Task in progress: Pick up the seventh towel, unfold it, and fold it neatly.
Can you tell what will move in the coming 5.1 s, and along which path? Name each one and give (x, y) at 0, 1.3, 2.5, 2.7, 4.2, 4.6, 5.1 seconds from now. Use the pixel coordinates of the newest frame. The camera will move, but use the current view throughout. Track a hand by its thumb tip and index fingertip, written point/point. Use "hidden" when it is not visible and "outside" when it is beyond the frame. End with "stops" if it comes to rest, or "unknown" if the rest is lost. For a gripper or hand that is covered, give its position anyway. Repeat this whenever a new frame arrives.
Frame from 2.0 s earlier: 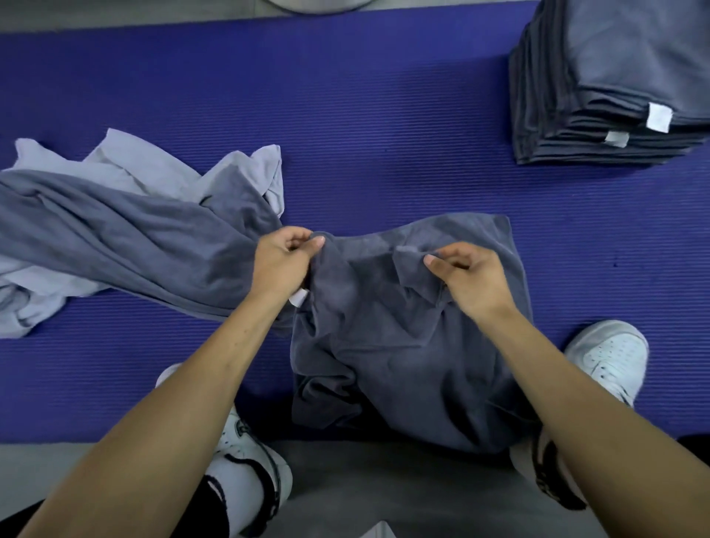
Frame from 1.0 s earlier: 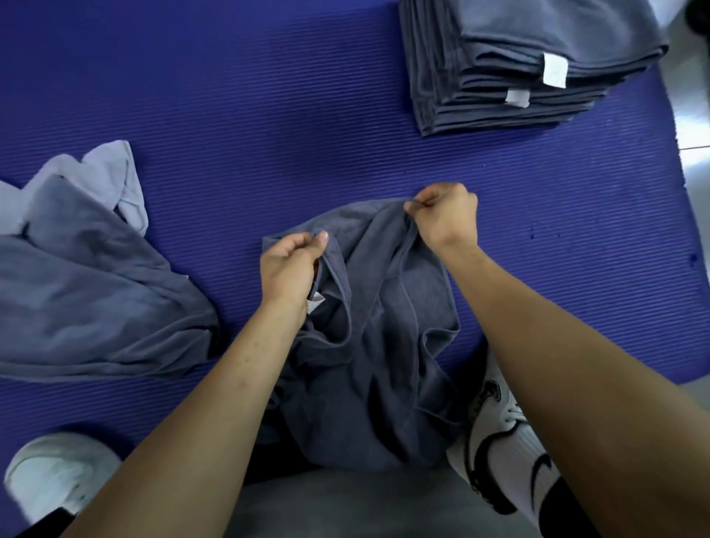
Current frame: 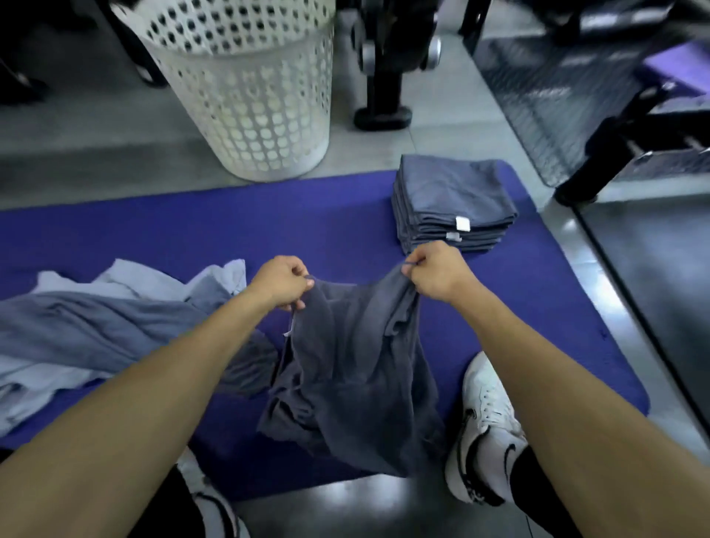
dark gray towel with white tag: (355, 372) (312, 250) (350, 383) (350, 374) (389, 355) (390, 358) (377, 329)
left hand: (309, 280)/(306, 281) (178, 150)/(179, 159) (287, 353)/(282, 360) (298, 363)/(294, 361) (426, 302)/(424, 304) (425, 298)/(418, 298) (378, 238)/(378, 242)
right hand: (406, 265)/(405, 274) (436, 154)/(432, 164) (421, 365)/(424, 368) (417, 365)/(408, 361) (446, 386)/(439, 400) (445, 390)/(445, 409) (479, 336)/(482, 356)

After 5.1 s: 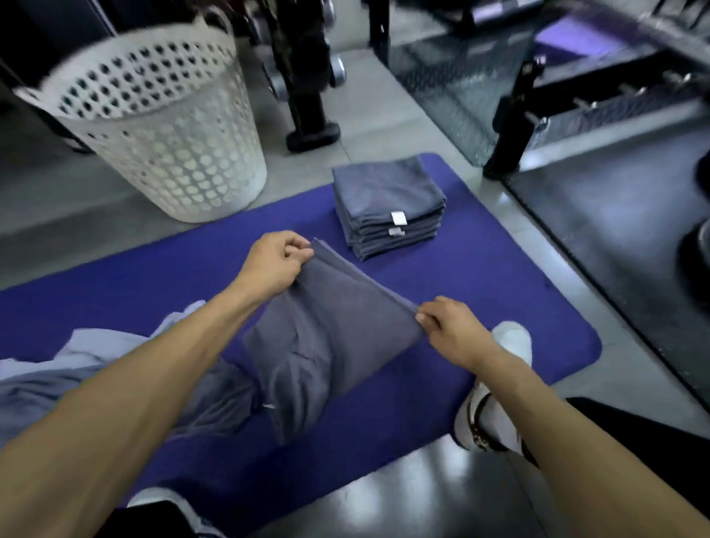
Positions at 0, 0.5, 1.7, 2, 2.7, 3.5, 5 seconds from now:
dark gray towel with white tag: (327, 333) (297, 294) (293, 314) (294, 344) (269, 243) (321, 427) (323, 405)
left hand: (310, 249)/(311, 253) (190, 245)/(180, 243) (192, 236)/(183, 239) (181, 283)/(169, 290) (160, 215)/(162, 212) (260, 414)/(255, 422) (296, 404)/(277, 384)
right hand: (423, 317)/(428, 335) (372, 190)/(387, 210) (384, 223)/(368, 229) (372, 245)/(375, 255) (354, 173)/(355, 185) (367, 376)/(375, 383) (345, 393)/(349, 367)

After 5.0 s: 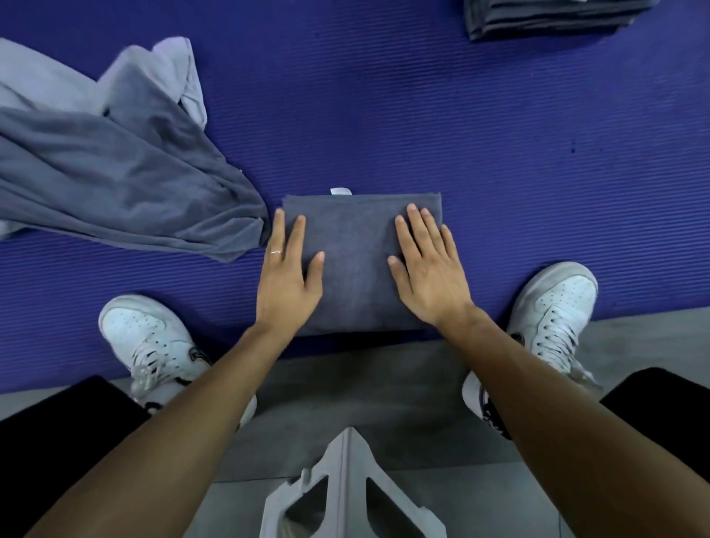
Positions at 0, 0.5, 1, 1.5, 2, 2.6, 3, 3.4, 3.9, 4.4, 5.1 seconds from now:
dark gray towel with white tag: (358, 262) (361, 267) (347, 305) (410, 437) (660, 100) outside outside outside outside outside outside
left hand: (322, 253)/(298, 217) (321, 300)/(302, 302) (307, 269)/(300, 277) (332, 380)/(333, 362) outside outside outside outside outside outside outside
right hand: (393, 256)/(403, 219) (406, 296)/(412, 268) (383, 308)/(373, 266) (447, 399)/(448, 327) outside outside outside outside outside outside outside

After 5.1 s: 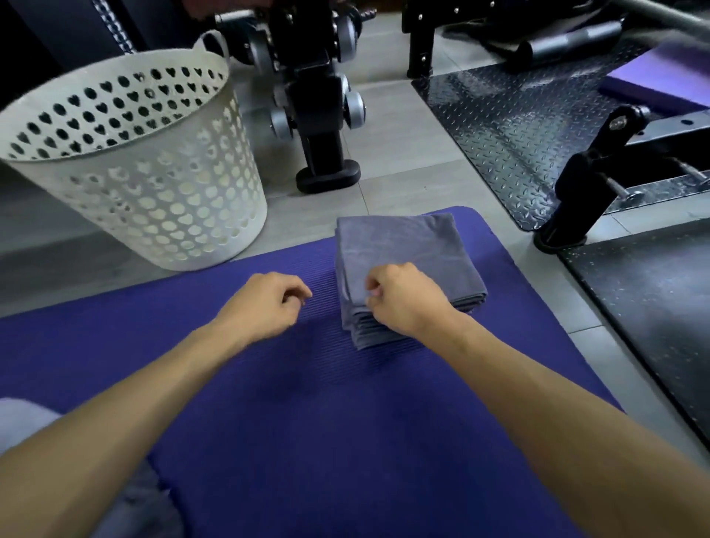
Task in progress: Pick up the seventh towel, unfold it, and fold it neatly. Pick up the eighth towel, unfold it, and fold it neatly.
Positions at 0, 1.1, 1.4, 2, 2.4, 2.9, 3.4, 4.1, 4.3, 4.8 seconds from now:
dark gray towel with white logo: (139, 510) outside outside outside hidden outside outside outside hidden outside
left hand: (290, 297)/(312, 300) outside outside outside unknown
right hand: (376, 293)/(373, 290) outside outside outside outside outside outside outside outside outside

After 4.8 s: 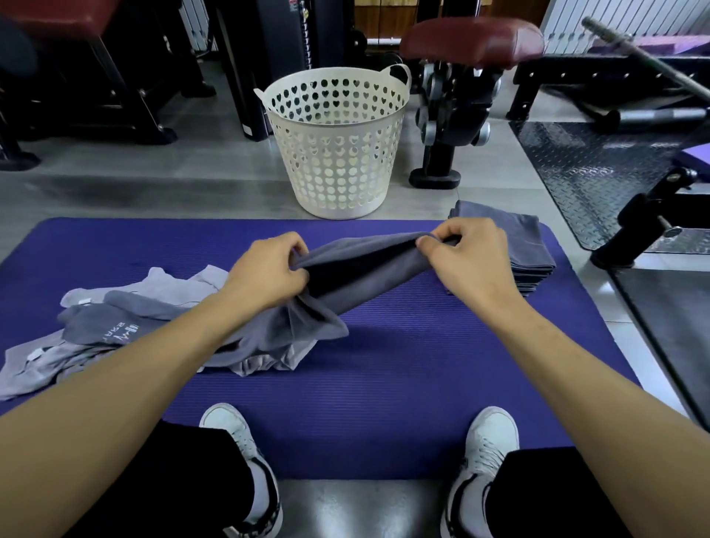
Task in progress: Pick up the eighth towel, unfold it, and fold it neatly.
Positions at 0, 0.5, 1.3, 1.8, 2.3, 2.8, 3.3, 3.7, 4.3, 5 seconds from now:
dark gray towel with white logo: (288, 313) (288, 319) (312, 300) (300, 319) (295, 300) (352, 100) outside outside outside (430, 113)
left hand: (300, 275)/(307, 264) (337, 259)/(348, 263) (305, 243)/(301, 252) (300, 257)/(302, 256) (298, 199)/(303, 210) outside unknown
right hand: (423, 237)/(425, 253) (358, 281)/(372, 266) (412, 257)/(413, 263) (432, 270)/(425, 265) (473, 211)/(471, 231) unknown

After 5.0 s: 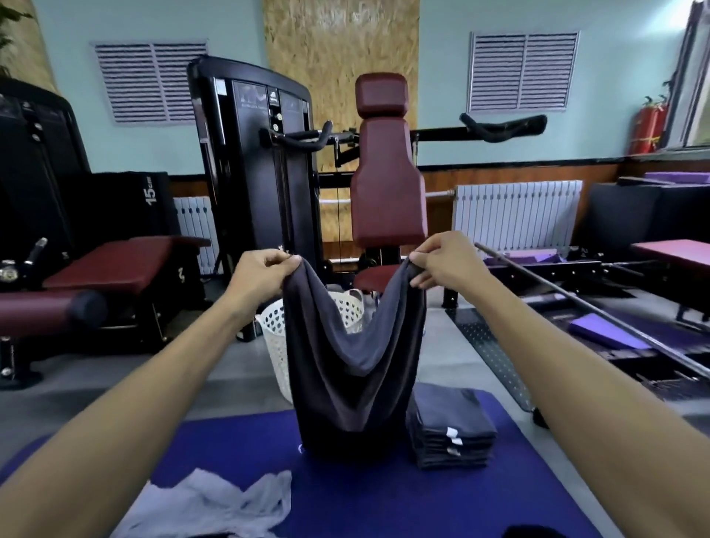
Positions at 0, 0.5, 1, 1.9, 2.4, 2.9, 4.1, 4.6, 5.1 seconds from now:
dark gray towel with white logo: (355, 372) (356, 530) outside (345, 533) (340, 521) (341, 528) (343, 533) (343, 532) (355, 532)
left hand: (299, 259)/(301, 268) (310, 423)/(312, 434) (303, 480)/(303, 480) (293, 469)/(296, 468) (291, 460)/(291, 459) (300, 482)/(298, 482) (291, 471)/(290, 470) (288, 470)/(286, 471) (345, 480)/(345, 479)
right hand: (413, 255)/(411, 263) (406, 427)/(414, 437) (373, 473)/(376, 479) (337, 471)/(338, 474) (333, 472)/(334, 475) (332, 474)/(332, 477) (333, 475)/(334, 478) (333, 477)/(333, 479) (376, 469)/(374, 471)

